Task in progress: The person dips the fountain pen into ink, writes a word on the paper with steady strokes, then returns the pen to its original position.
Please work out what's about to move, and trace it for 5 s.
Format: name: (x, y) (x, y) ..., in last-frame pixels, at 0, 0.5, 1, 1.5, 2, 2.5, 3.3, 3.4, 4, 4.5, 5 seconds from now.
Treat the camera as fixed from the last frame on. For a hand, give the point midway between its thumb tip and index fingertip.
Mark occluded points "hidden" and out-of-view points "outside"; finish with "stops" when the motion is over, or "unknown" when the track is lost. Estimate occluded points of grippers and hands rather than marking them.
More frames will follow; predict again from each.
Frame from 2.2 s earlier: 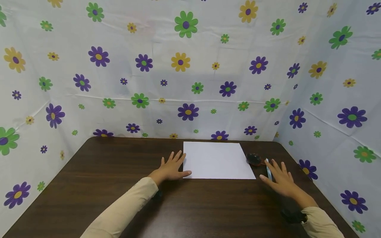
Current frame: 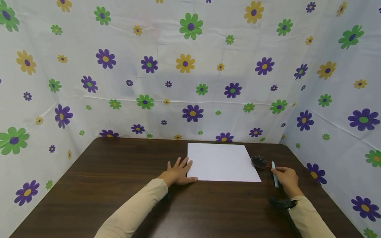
light blue fountain pen: (274, 175) (274, 175) (275, 174) (276, 171) (280, 166) (287, 163) (282, 165) (280, 164) (275, 162) (273, 160) (276, 162)
right hand: (278, 171) (278, 172) (278, 171) (280, 165) (282, 161) (278, 162) (270, 163) (269, 163) (268, 164) (267, 162) (271, 165)

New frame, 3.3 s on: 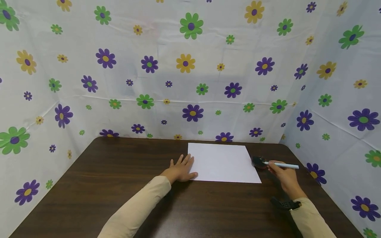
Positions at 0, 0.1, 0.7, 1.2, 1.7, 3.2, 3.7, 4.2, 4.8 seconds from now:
light blue fountain pen: (282, 165) (280, 164) (275, 162) (273, 160) (276, 162) (270, 158) (271, 159) (260, 154) (234, 152)
right hand: (270, 163) (269, 162) (268, 164) (266, 162) (271, 165) (264, 162) (265, 162) (252, 155) (227, 155)

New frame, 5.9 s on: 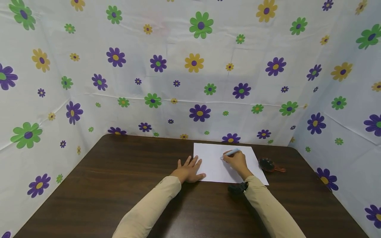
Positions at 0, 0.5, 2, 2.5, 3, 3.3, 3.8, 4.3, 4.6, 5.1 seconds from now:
light blue fountain pen: (230, 153) (229, 153) (241, 155) (243, 155) (245, 151) (239, 149) (236, 149) (235, 149) stops
right hand: (224, 156) (223, 157) (236, 159) (239, 159) (238, 154) (233, 150) (231, 151) (232, 153) stops

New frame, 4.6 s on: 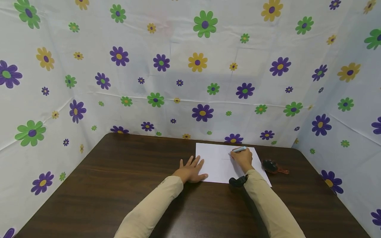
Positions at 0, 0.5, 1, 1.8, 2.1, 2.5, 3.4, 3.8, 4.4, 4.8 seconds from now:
light blue fountain pen: (238, 150) (238, 152) (237, 155) (236, 159) (234, 161) (230, 163) (235, 158) (239, 156) stops
right hand: (235, 154) (234, 156) (233, 158) (230, 163) (228, 165) (225, 168) (229, 162) (233, 160) stops

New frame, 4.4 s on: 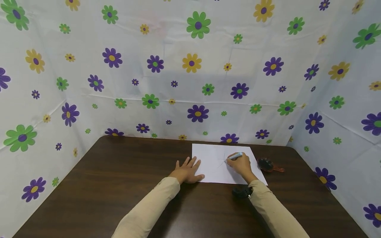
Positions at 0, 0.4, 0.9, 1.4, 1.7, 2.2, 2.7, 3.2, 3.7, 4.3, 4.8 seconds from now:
light blue fountain pen: (235, 157) (235, 158) (238, 159) (241, 162) (244, 164) (244, 166) (245, 165) (245, 161) (247, 156) (260, 157) (277, 161)
right hand: (229, 161) (230, 162) (233, 165) (236, 167) (238, 169) (240, 170) (240, 170) (238, 164) (240, 158) (252, 157) (269, 157)

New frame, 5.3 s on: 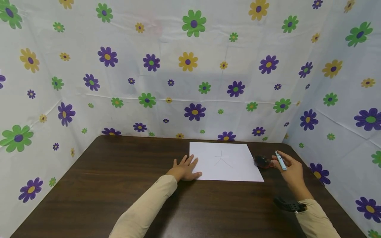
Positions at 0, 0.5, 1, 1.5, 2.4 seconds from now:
light blue fountain pen: (280, 161) (284, 163) (282, 168) (282, 171) hidden
right hand: (277, 156) (288, 156) (284, 160) (284, 167) unknown

